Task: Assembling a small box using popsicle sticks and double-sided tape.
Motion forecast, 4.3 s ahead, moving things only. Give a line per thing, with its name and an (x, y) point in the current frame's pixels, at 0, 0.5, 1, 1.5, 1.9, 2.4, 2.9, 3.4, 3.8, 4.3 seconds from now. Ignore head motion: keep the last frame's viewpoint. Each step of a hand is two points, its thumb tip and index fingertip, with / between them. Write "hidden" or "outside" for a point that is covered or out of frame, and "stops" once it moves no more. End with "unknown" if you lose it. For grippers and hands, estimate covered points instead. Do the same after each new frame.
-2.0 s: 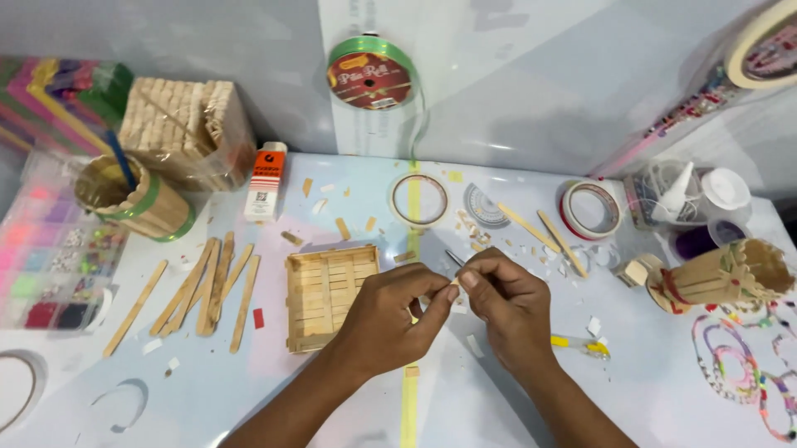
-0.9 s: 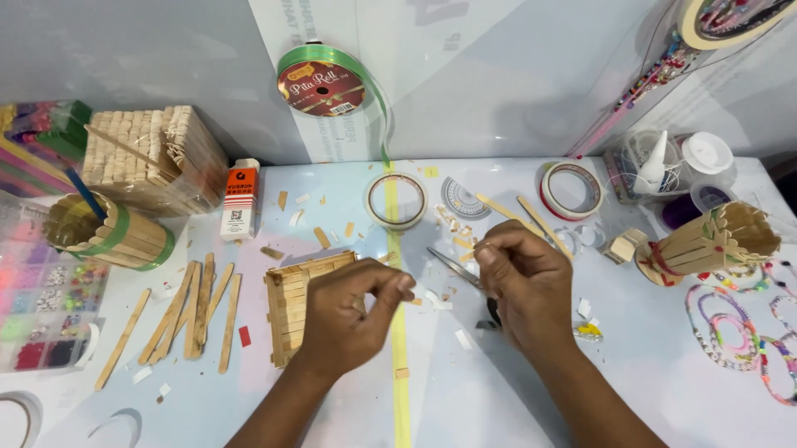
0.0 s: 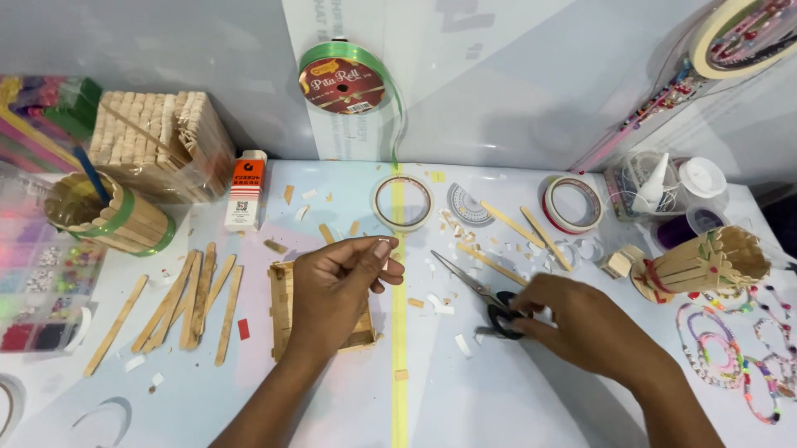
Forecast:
yellow utility knife: (549, 346) (532, 350) (502, 284) (424, 274) (408, 284) (411, 291) (413, 294) (415, 293) stops
left hand: (384, 245)/(396, 246) (383, 246)/(398, 240) (383, 249)/(396, 239) (383, 256)/(387, 246) (378, 255)/(384, 247) (377, 254)/(384, 246) (378, 255)/(382, 245) (380, 255)/(380, 239) (381, 257)/(376, 235) (382, 256)/(373, 231)
right hand: (516, 326)/(514, 315) (544, 361)/(533, 356) (512, 289)/(477, 264) (416, 272)/(402, 257) (404, 277)/(388, 252) stops

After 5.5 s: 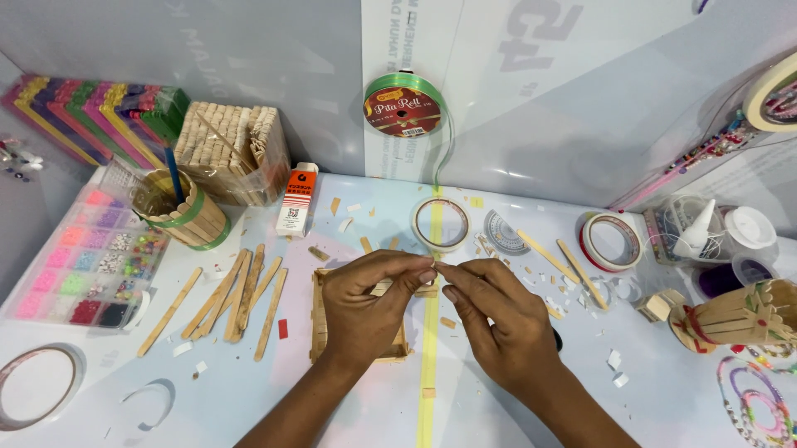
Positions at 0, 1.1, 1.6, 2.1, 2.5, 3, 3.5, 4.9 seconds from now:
popsicle stick box: (346, 315) (346, 315) (346, 315) (346, 315) (346, 315) (346, 315) (346, 315) (372, 321)
yellow utility knife: (481, 312) hidden hidden hidden (484, 336) (511, 353) (511, 353) hidden
short taped popsicle stick piece: (432, 266) (435, 286) (448, 286) (446, 280) (467, 259) (478, 279) (464, 290) (414, 303)
left hand: (429, 269)/(429, 258) (440, 270)/(439, 265) (444, 276)/(441, 271) (435, 275)/(438, 277) (447, 291)/(448, 290) (456, 290)/(454, 268) (454, 296)/(457, 278) (335, 276)/(341, 276)
right hand: (454, 291)/(440, 264) (436, 309)/(436, 297) (447, 295)/(449, 286) (450, 282)/(449, 277) (471, 267)/(473, 260) (488, 293)/(491, 275) (475, 306)/(477, 289) (425, 305)/(421, 308)

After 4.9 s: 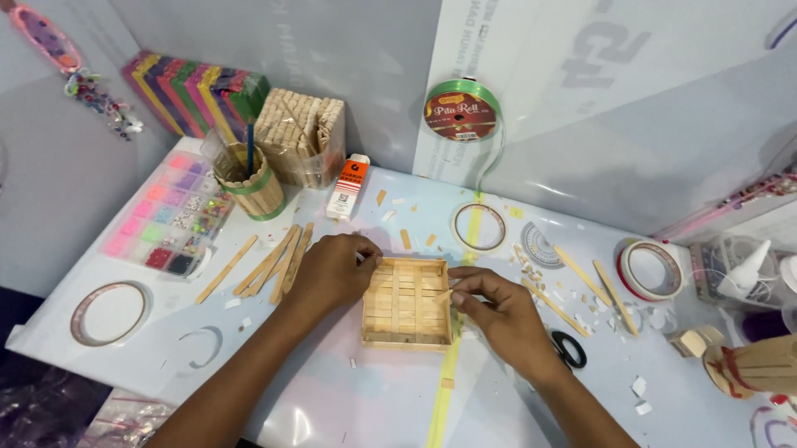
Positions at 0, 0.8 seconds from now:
popsicle stick box: (406, 302) (459, 288)
short taped popsicle stick piece: (446, 294) (492, 286)
left hand: (376, 258)/(380, 260) (427, 289)/(429, 221)
right hand: (456, 297)/(452, 299) (511, 291)/(503, 290)

